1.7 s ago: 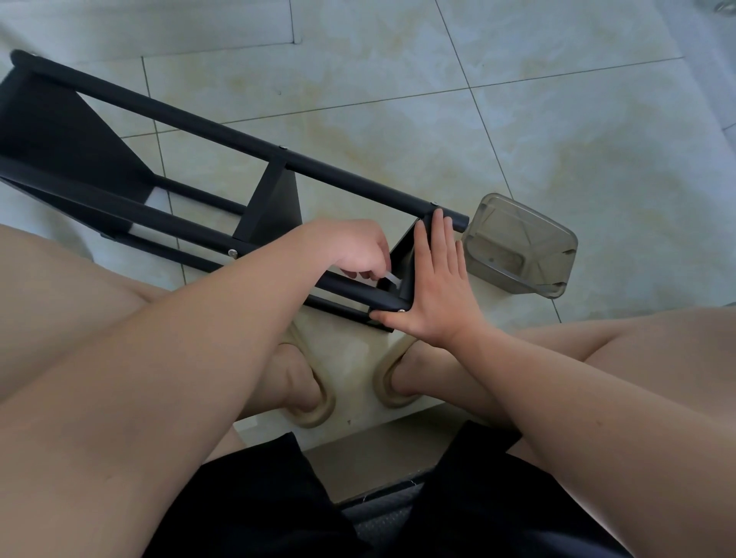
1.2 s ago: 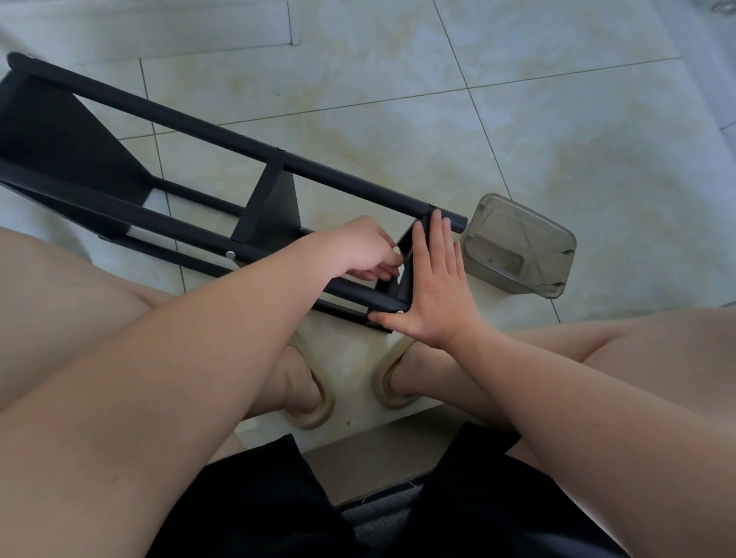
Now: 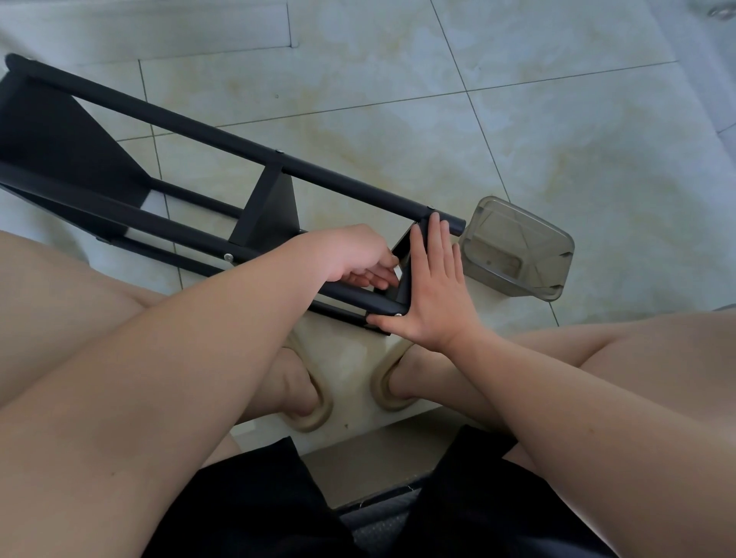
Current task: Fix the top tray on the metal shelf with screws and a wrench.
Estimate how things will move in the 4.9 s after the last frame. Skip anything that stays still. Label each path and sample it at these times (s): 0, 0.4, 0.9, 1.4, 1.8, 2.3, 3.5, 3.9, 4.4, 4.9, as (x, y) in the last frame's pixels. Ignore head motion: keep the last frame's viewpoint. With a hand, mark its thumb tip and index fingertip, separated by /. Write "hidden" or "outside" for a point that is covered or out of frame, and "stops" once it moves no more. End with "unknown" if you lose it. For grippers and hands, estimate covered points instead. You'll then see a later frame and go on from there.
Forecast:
small silver wrench: (397, 272) (394, 274) (390, 278) (388, 289) (383, 286) (395, 263) (397, 267) (396, 272) (394, 273) (390, 279)
left hand: (395, 257)/(395, 265) (392, 259)/(397, 269) (381, 272)/(385, 284) (378, 286)/(380, 291) (377, 282)/(382, 286) (399, 260)/(394, 259) (400, 261)/(396, 262) (392, 263)/(394, 268) (388, 266)/(393, 270) (379, 276)/(387, 282)

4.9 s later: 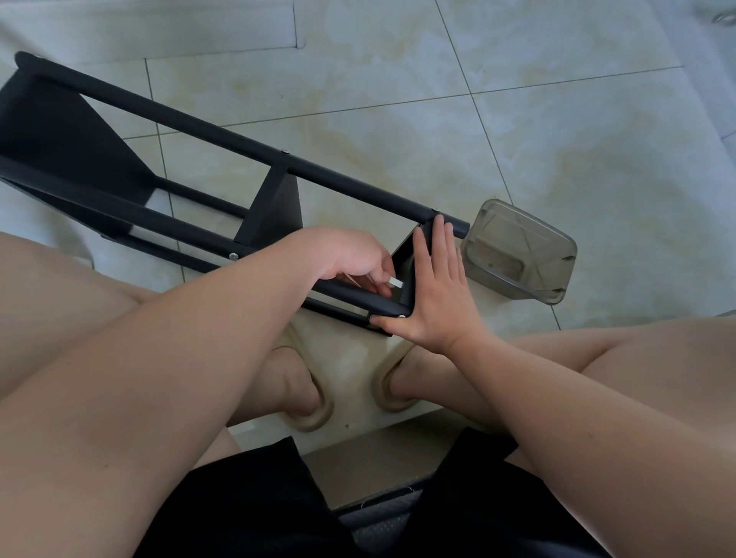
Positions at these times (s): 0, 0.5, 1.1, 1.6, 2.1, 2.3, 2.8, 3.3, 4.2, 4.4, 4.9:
black metal three-tier shelf: (251, 207) (250, 208) (244, 201) (253, 191) (314, 220) (323, 224) (327, 239) (325, 227) (324, 222) stops
small silver wrench: (393, 281) (392, 291) (377, 227) (298, 187) (356, 214) (326, 208) (337, 234) (337, 242) (340, 251) (346, 249) (347, 247)
left hand: (382, 277)/(390, 283) (382, 288)/(387, 291) (351, 230)/(356, 238) (274, 198)/(284, 203) (345, 211)/(350, 227) (306, 217)/(314, 217) (311, 243)/(317, 252) (311, 252)/(321, 270) (315, 258)/(323, 272) (325, 249)/(336, 255) (338, 242)/(347, 245)
right hand: (370, 314)/(421, 230) (371, 314)/(422, 229) (377, 300)/(420, 208) (401, 262)/(412, 200) (412, 283)/(410, 219) (408, 282)/(408, 218) (394, 290)/(388, 236) (376, 279)/(383, 175) (357, 276)/(375, 177) stops

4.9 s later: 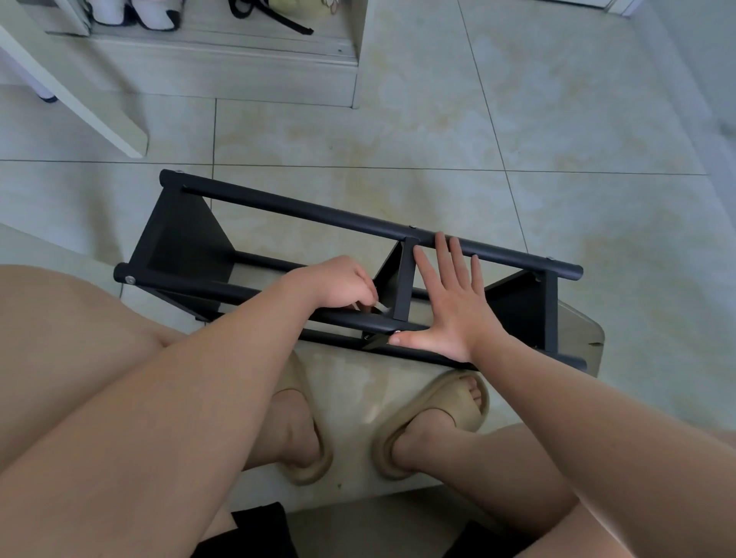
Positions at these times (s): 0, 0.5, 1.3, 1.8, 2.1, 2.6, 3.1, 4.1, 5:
small silver wrench: (378, 306) (389, 282) (391, 288) (390, 287) (390, 281) (390, 289) (387, 292) (383, 308) (390, 285)
left hand: (370, 300)/(379, 304) (388, 277)/(392, 279) (392, 281)/(394, 284) (389, 279)/(390, 282) (391, 275)/(392, 279) (389, 280)/(389, 290) (382, 282)/(387, 290) (376, 308)/(379, 315) (390, 275)/(392, 283)

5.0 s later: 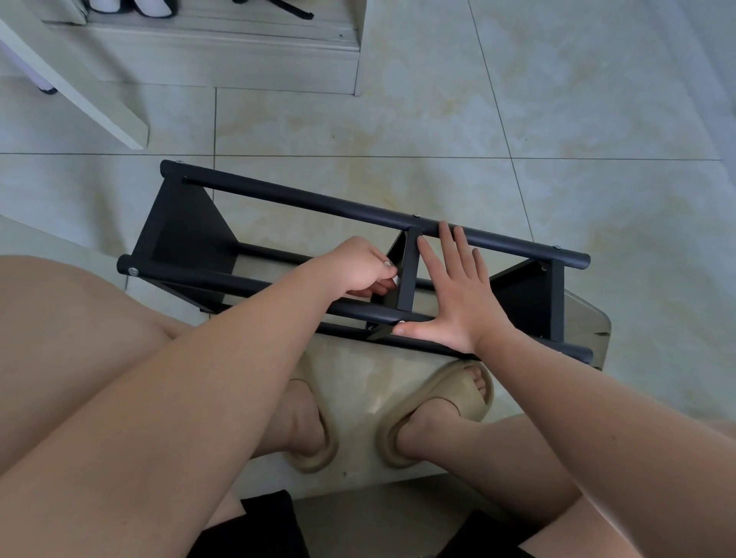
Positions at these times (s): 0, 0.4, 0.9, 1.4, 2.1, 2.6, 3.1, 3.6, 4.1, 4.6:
small silver wrench: (393, 275) (394, 280) (394, 281) (392, 282) (390, 283) (393, 276) (390, 282) (387, 290) (387, 299) (384, 291)
left hand: (394, 266)/(396, 273) (395, 269)/(395, 276) (394, 270)/(395, 277) (387, 271)/(392, 277) (385, 276)/(390, 282) (392, 264)/(397, 274) (387, 273)/(391, 281) (377, 291)/(385, 298) (377, 301)/(384, 303) (374, 290)/(384, 295)
right hand: (390, 324)/(421, 234) (390, 324)/(421, 234) (389, 325)/(420, 235) (389, 325)/(421, 236) (390, 333)/(401, 231) stops

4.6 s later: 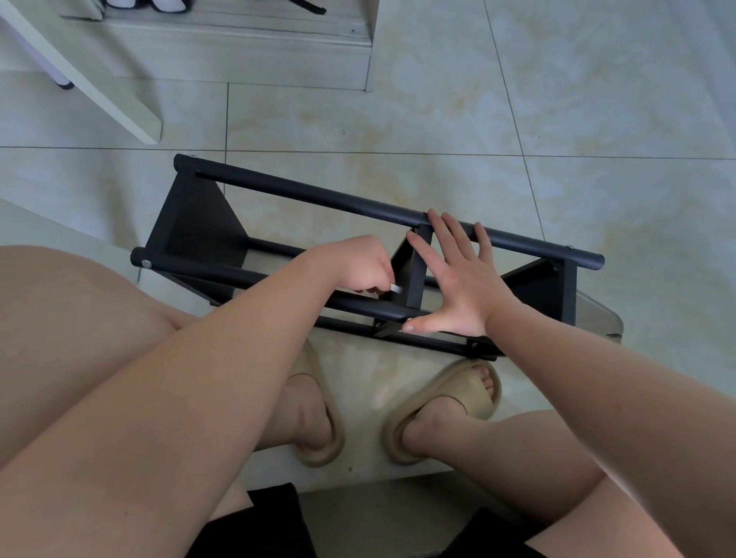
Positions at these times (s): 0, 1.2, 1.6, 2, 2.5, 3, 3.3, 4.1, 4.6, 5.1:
small silver wrench: (393, 288) (403, 276) (402, 278) (401, 281) (398, 286) (397, 295) (395, 288) (402, 260) (402, 266) (401, 283)
left hand: (383, 286)/(393, 291) (403, 266)/(405, 273) (399, 267)/(400, 274) (397, 273)/(400, 278) (390, 284)/(398, 289) (388, 298)/(393, 299) (390, 285)/(395, 289) (406, 264)/(401, 258) (405, 267)/(404, 270) (395, 276)/(402, 280)

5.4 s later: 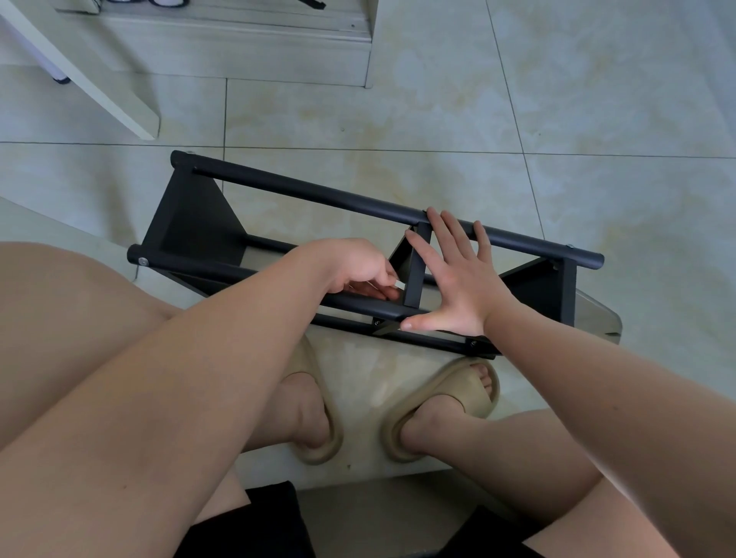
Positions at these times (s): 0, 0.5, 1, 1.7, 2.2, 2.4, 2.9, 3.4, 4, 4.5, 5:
black metal three-tier shelf: (374, 260) (373, 260) (379, 265) (383, 261) (378, 210) (376, 202) (374, 225) (376, 229) (362, 220) (349, 214) (348, 214)
small silver wrench: (398, 283) (397, 290) (397, 245) (397, 180) (384, 150) (377, 186) (372, 264) (376, 271) (365, 283) (373, 278) (376, 270)
left hand: (391, 282)/(399, 283) (388, 292)/(396, 291) (364, 261)/(361, 276) (368, 194)/(366, 210) (360, 162)/(359, 168) (355, 192)/(356, 196) (361, 264)/(352, 273) (360, 265)/(357, 270) (361, 279)/(360, 281) (366, 277)/(369, 277) (371, 267)/(369, 264)
right hand: (397, 323)/(409, 229) (398, 323)/(410, 229) (404, 308)/(410, 218) (450, 231)/(457, 234) (444, 202)/(451, 197) (439, 231)/(436, 226) (433, 292)/(430, 284) (404, 295)/(406, 243) (384, 299)/(387, 237) (379, 292)/(381, 231) (378, 292)/(382, 232)

